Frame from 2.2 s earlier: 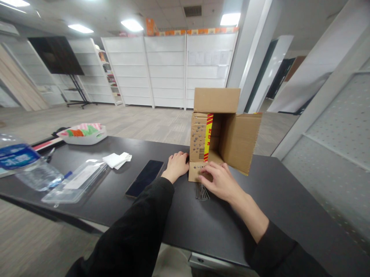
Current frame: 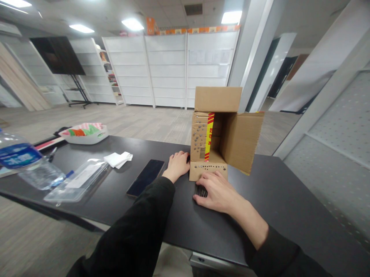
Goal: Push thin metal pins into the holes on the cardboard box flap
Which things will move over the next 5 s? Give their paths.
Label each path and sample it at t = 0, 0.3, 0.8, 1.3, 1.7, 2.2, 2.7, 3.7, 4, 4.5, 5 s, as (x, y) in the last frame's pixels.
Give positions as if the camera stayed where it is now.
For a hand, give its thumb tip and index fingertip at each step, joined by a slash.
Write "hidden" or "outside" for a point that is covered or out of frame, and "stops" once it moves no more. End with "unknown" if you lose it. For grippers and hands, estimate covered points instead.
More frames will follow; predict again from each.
thin metal pin: (197, 190) (196, 189) (195, 187) (198, 178) (202, 166) stops
right hand: (194, 197)/(197, 189) (194, 194)/(197, 190) (195, 190)/(195, 192) (199, 178)/(197, 186) (206, 167)/(201, 166) (208, 166)/(203, 165) (205, 167)/(201, 167) (204, 167)/(202, 168) (205, 167)/(203, 168) (205, 168)/(203, 169) (205, 176)/(203, 175)

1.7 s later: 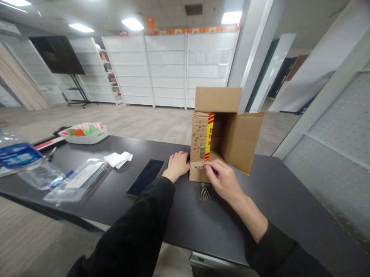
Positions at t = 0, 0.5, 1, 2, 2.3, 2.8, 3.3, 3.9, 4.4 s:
right hand: (206, 167)/(201, 166) (208, 166)/(203, 165) (205, 167)/(201, 167) (204, 167)/(202, 168) (205, 167)/(203, 168) (205, 168)/(203, 169) (205, 176)/(203, 175) (199, 200)/(199, 187) (198, 201)/(198, 187)

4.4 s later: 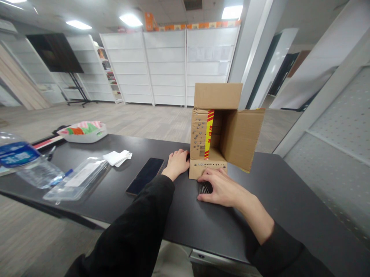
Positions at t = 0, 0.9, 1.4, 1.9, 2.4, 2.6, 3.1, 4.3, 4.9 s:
thin metal pin: (199, 189) (197, 184) (201, 171) (205, 161) (205, 162) (203, 163) stops
right hand: (198, 199)/(198, 185) (196, 187)/(199, 186) (201, 172)/(200, 176) (211, 159)/(208, 162) (208, 160)/(205, 163) (207, 162)/(204, 164) (206, 164)/(204, 166) (200, 200)/(199, 184) (201, 198)/(199, 184)

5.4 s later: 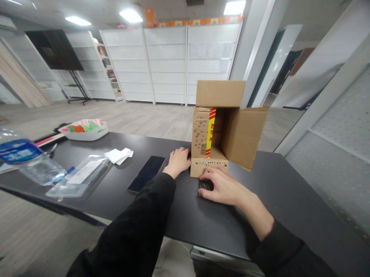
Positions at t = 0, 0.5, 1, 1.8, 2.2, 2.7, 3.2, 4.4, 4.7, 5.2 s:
thin metal pin: (200, 184) (201, 175) (208, 160) (207, 161) stops
right hand: (199, 191)/(200, 184) (203, 177)/(201, 181) (214, 160)/(210, 162) (212, 160)/(209, 162) (209, 163)/(205, 163) (209, 163)/(206, 163) (210, 163)/(206, 163) (210, 171)/(207, 169) (209, 174)/(204, 167) (209, 176)/(204, 167)

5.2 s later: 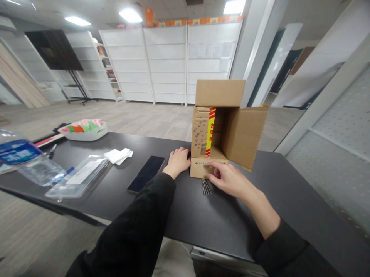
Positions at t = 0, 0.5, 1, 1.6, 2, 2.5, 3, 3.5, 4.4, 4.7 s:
thin metal pin: (203, 187) (203, 187) (202, 186) (199, 185) (198, 185) (198, 183) (200, 173) (209, 159) stops
right hand: (209, 176)/(204, 167) (204, 194)/(201, 180) (205, 196)/(201, 183) (197, 195)/(202, 187) (197, 191)/(204, 189) (197, 187)/(203, 189) (200, 176)/(202, 182) (216, 156)/(212, 159) (213, 157)/(210, 160) (211, 161)/(207, 161)

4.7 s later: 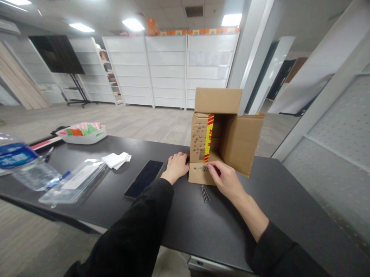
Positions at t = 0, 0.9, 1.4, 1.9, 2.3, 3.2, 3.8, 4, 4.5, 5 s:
right hand: (209, 166)/(206, 167) (209, 168)/(206, 168) (210, 168)/(207, 169) (210, 168)/(207, 169) (211, 168)/(208, 169) (211, 168)/(209, 169) (212, 168)/(209, 169) (211, 171)/(208, 172) (208, 191)/(202, 184) (207, 205)/(200, 188)

